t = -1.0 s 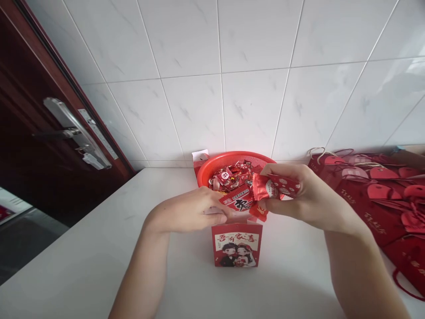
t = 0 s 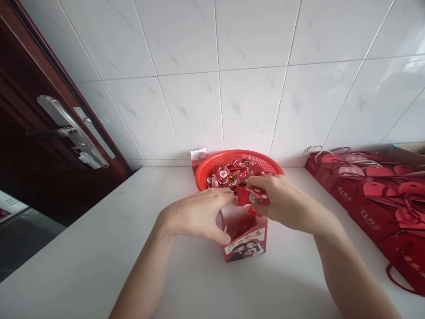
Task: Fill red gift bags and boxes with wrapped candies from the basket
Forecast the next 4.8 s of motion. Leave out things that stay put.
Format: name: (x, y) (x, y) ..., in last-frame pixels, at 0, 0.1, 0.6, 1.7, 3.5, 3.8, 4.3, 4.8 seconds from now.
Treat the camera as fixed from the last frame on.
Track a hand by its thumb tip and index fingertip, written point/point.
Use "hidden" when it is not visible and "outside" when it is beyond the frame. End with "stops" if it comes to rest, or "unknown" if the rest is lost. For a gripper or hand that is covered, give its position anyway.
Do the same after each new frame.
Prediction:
red gift bag with cartoon wedding couple: (244, 237) (244, 238) (243, 233) (242, 232) (241, 235) (234, 226) (236, 209) (243, 202)
handful of red wrapped candies: (252, 197) (254, 196) (254, 200) (254, 205) (238, 230) (238, 230) hidden hidden
left hand: (231, 241)/(232, 218) (231, 241)/(236, 216) (230, 239)/(240, 222) (230, 239)/(237, 226) (227, 241)/(239, 221) (217, 221)/(233, 210) (223, 168)/(229, 164) (230, 172)/(228, 158)
right hand: (262, 205)/(265, 201) (262, 202)/(266, 200) (253, 209)/(259, 207) (249, 215)/(246, 212) (251, 216)/(241, 219) (252, 213)/(246, 195) (245, 182)/(246, 179) (255, 168)/(261, 172)

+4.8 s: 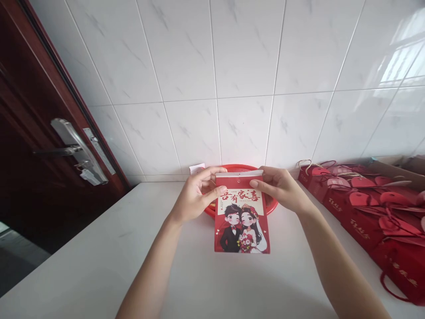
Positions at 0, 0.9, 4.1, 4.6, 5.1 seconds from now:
red gift bag with cartoon wedding couple: (241, 214) (259, 233) hidden hidden hidden
left hand: (229, 187)/(227, 174) (247, 196)/(248, 192) unknown
right hand: (250, 183)/(256, 186) (268, 201)/(267, 202) unknown

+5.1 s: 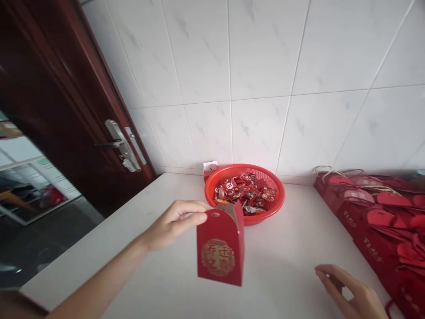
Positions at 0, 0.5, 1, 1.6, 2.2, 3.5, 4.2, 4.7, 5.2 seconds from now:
red gift box with gold emblem: (220, 245) (238, 256) (253, 252) (236, 263) (233, 254) stops
red candy packets with white edge: hidden hidden hidden hidden hidden (244, 181) (250, 180) stops
left hand: (210, 213)/(217, 222) (237, 241)/(246, 246) (246, 251)/(253, 260) (236, 266)/(230, 257) (222, 263)/(240, 225) (243, 186)/(245, 186) (236, 193)/(238, 189) (233, 195)/(232, 202) (230, 175)/(233, 177)
right hand: (317, 274)/(316, 277) (269, 236)/(266, 224) (267, 241)/(262, 232) (263, 242)/(255, 245) (261, 242)/(253, 244) (241, 183)/(242, 182) (245, 181)/(244, 178) (251, 183)/(250, 178) (252, 180)/(253, 182)

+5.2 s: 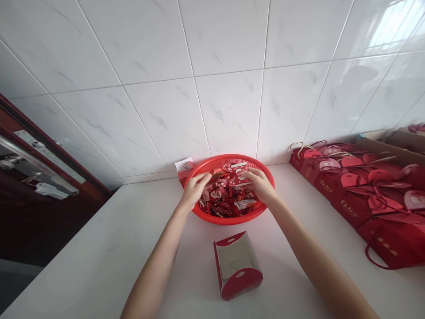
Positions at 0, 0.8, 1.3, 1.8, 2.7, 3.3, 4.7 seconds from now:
left hand: (213, 173)/(215, 173) (219, 205)/(222, 204) (228, 177)/(225, 178) (229, 200)/(232, 199) (230, 196)/(234, 183) (229, 189)/(231, 184) (226, 204)/(227, 206)

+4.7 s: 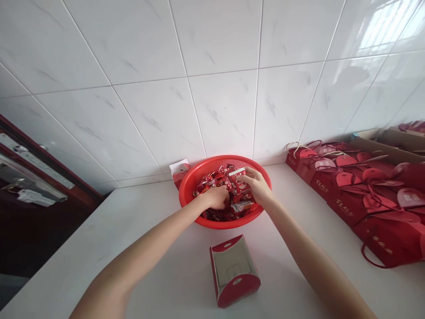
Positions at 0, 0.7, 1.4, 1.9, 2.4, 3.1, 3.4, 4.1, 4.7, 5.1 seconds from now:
red candy packets with white edge: (238, 179) (242, 176) (242, 177) (237, 180) (239, 180) (238, 179) (241, 179) (245, 177) (247, 177) (249, 176)
left hand: (223, 206)/(224, 209) (224, 196)/(224, 200) (222, 186)/(215, 182) (219, 184)/(217, 176) (210, 179)/(210, 173) (219, 207)/(221, 210) (224, 187)/(225, 186) (231, 198)/(237, 195) (228, 209)/(231, 206) (227, 179)/(234, 176)
right hand: (235, 176)/(236, 174) (238, 171)/(240, 172) (239, 171)/(239, 172) (234, 176)/(232, 174) (234, 175)/(235, 175) (235, 176)/(235, 175) (236, 174)/(236, 173) (241, 169)/(243, 170) (243, 169)/(245, 170) (247, 167)/(247, 167)

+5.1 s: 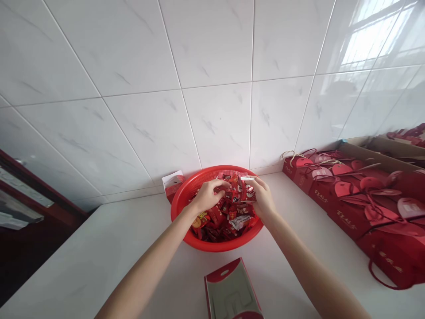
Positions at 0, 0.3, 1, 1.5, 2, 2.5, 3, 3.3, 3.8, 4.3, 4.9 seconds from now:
left hand: (224, 192)/(231, 189) (222, 195)/(230, 193) (223, 184)/(224, 186) (223, 204)/(225, 208) (235, 220)/(244, 207) (235, 223)/(239, 216) (227, 213)/(238, 203) (223, 194)/(230, 185) (217, 198)/(224, 185) (217, 200)/(223, 192) (217, 207)/(221, 198)

